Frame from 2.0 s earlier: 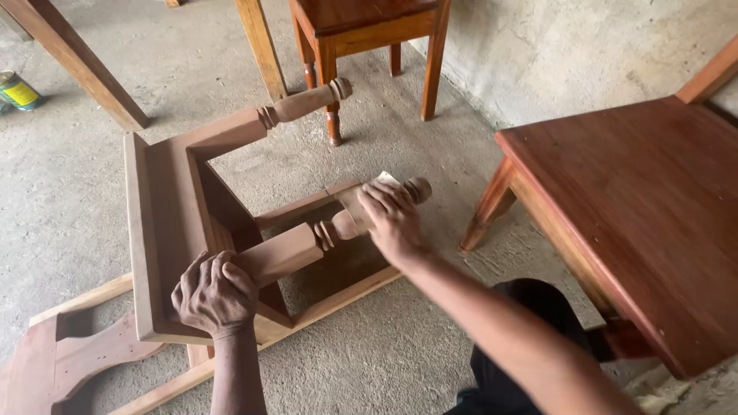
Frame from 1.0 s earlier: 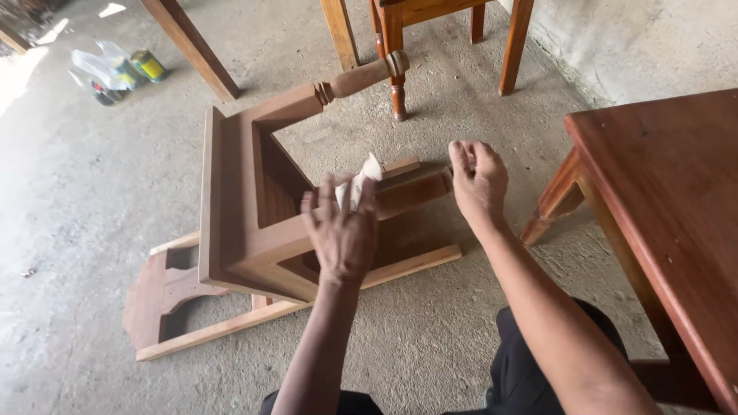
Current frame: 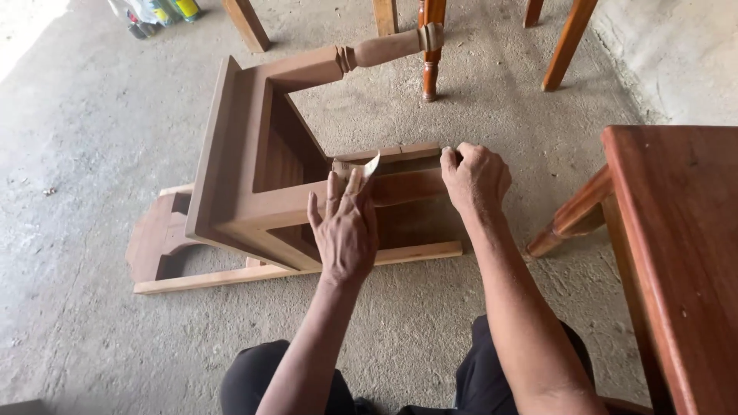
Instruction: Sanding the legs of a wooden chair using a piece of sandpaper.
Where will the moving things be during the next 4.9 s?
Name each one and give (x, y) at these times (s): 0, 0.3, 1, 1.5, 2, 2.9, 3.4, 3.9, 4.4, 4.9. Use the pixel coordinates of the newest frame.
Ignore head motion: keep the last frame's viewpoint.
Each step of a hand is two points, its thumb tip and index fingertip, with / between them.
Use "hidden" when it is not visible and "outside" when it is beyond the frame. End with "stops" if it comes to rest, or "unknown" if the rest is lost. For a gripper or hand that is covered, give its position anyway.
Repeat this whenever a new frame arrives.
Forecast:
pink sandpaper piece: (356, 174) (351, 174) (345, 179) (346, 167) (345, 167) (383, 301) (346, 179) (373, 168) (426, 135) (343, 172)
left hand: (367, 199)/(369, 174) (362, 186)/(369, 156) (349, 190)/(349, 171) (353, 169)/(352, 167) (357, 175)/(351, 168) (359, 276)/(384, 281) (262, 181)/(262, 189) (265, 185)/(264, 197) stops
right hand: (447, 151)/(456, 172) (451, 149)/(461, 167) (450, 149)/(458, 166) (451, 150)/(457, 166) (451, 150)/(459, 168) (378, 310)/(377, 282) (339, 181)/(344, 175) (368, 177)/(384, 181) (417, 144)/(428, 141) (342, 178)/(355, 180)

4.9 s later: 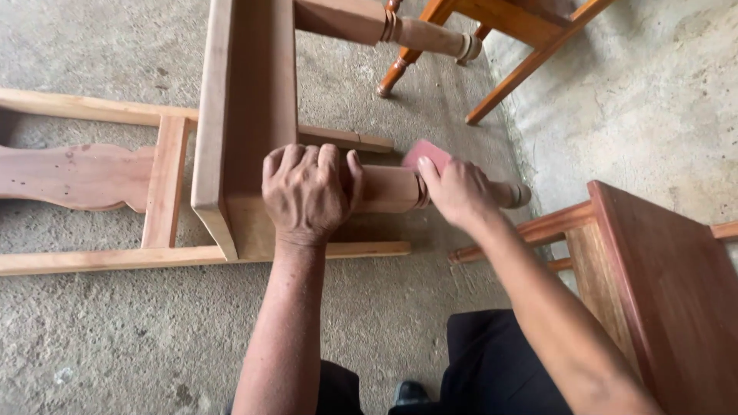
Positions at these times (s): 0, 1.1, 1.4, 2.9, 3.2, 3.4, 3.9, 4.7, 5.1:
pink sandpaper piece: (427, 159) (438, 167) (430, 160) (481, 224) (445, 203) (442, 179) (445, 172) (420, 157) (454, 217)
right hand: (432, 167)/(431, 170) (441, 179)/(443, 161) (432, 173)/(426, 173) (466, 225)/(456, 209) (439, 207)/(447, 181) (432, 197)/(442, 172) (438, 191)/(445, 163) (420, 173)/(419, 170) (453, 224)/(458, 196)

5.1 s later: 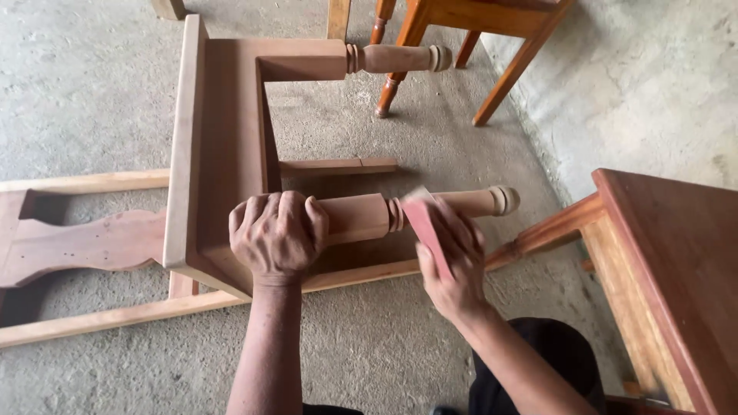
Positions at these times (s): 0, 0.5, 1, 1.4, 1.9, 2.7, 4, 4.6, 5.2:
pink sandpaper piece: (426, 231) (449, 301) (429, 320) (434, 226) (421, 182) (420, 181) (431, 204) (423, 205) (422, 200)
left hand: (306, 192)/(296, 203) (423, 255)/(395, 229) (427, 279)/(405, 252) (269, 194)/(258, 184) (265, 206)/(261, 199) (263, 208)/(263, 199) (257, 204)/(257, 198) (261, 202)/(261, 196) (261, 203)/(263, 198)
right hand: (427, 238)/(426, 209) (431, 308)/(434, 281) (433, 301)/(424, 290) (429, 224)/(436, 232) (415, 180)/(429, 203) (415, 176)/(429, 201) (428, 188)/(438, 204) (420, 183)/(433, 195) (416, 185)/(433, 201)

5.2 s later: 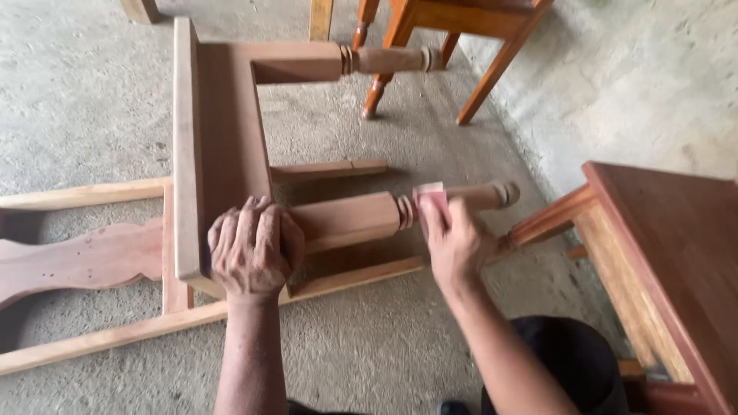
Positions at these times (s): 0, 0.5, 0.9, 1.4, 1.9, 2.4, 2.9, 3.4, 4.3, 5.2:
pink sandpaper piece: (431, 204) (423, 189) (419, 188) (416, 180) (431, 206) (481, 194) (421, 176) (418, 187) (473, 206) (461, 208)
right hand: (425, 189)/(442, 204) (418, 179)/(426, 188) (416, 183)/(433, 192) (410, 173)/(430, 182) (423, 199)/(440, 206) (459, 181)/(463, 182) (418, 173)/(434, 184) (414, 184)/(431, 188) (471, 221)/(491, 202) (450, 218)/(468, 209)

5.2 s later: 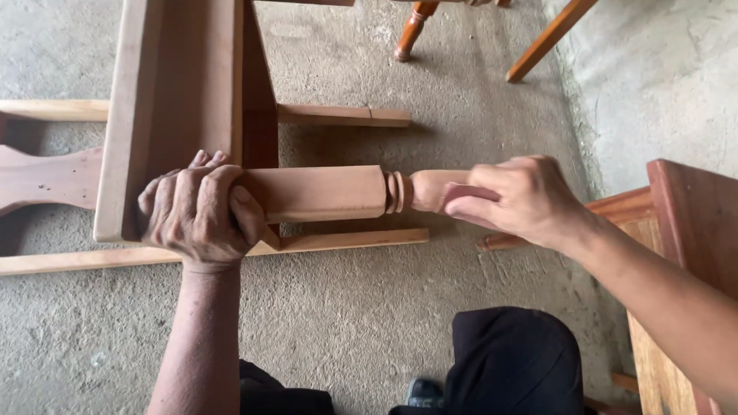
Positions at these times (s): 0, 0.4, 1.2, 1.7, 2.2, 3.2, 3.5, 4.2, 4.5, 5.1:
pink sandpaper piece: (468, 197) (437, 191) (459, 187) (445, 149) (499, 186) (435, 208) (437, 192) (436, 188) (432, 177) (479, 237)
left hand: (226, 185)/(235, 170) (226, 185)/(234, 173) (227, 182)/(237, 173) (224, 182)/(234, 172) (226, 181)/(231, 169) (236, 186)/(241, 163) stops
right hand: (451, 208)/(477, 200) (417, 203)/(432, 198) (440, 198)/(464, 195) (433, 144)/(448, 159) (494, 166)/(501, 169) (423, 195)/(438, 219) (428, 182)/(445, 207) (430, 137)/(453, 174) (425, 167)/(446, 199) (469, 227)/(473, 246)

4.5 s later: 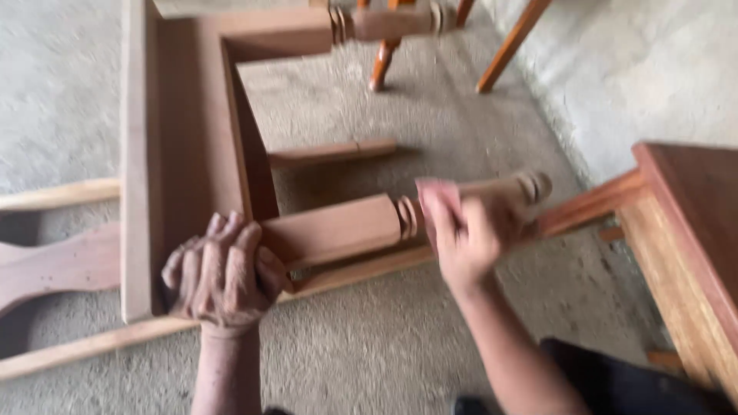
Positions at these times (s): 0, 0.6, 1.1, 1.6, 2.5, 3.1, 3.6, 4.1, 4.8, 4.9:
pink sandpaper piece: (438, 202) (495, 250) (454, 178) (398, 167) (405, 187) (395, 169) (414, 207) (408, 210) (423, 249) (449, 219)
left hand: (254, 243)/(254, 226) (251, 247)/(253, 230) (242, 244)/(247, 232) stops
right hand: (429, 193)/(455, 220) (482, 241)/(491, 260) (444, 169)/(451, 181) (395, 163)/(408, 178) (401, 171)/(421, 188) (389, 168)/(412, 181) (415, 195)/(434, 219) (401, 198)/(420, 212) (421, 229)/(437, 240) (440, 206)/(443, 225)

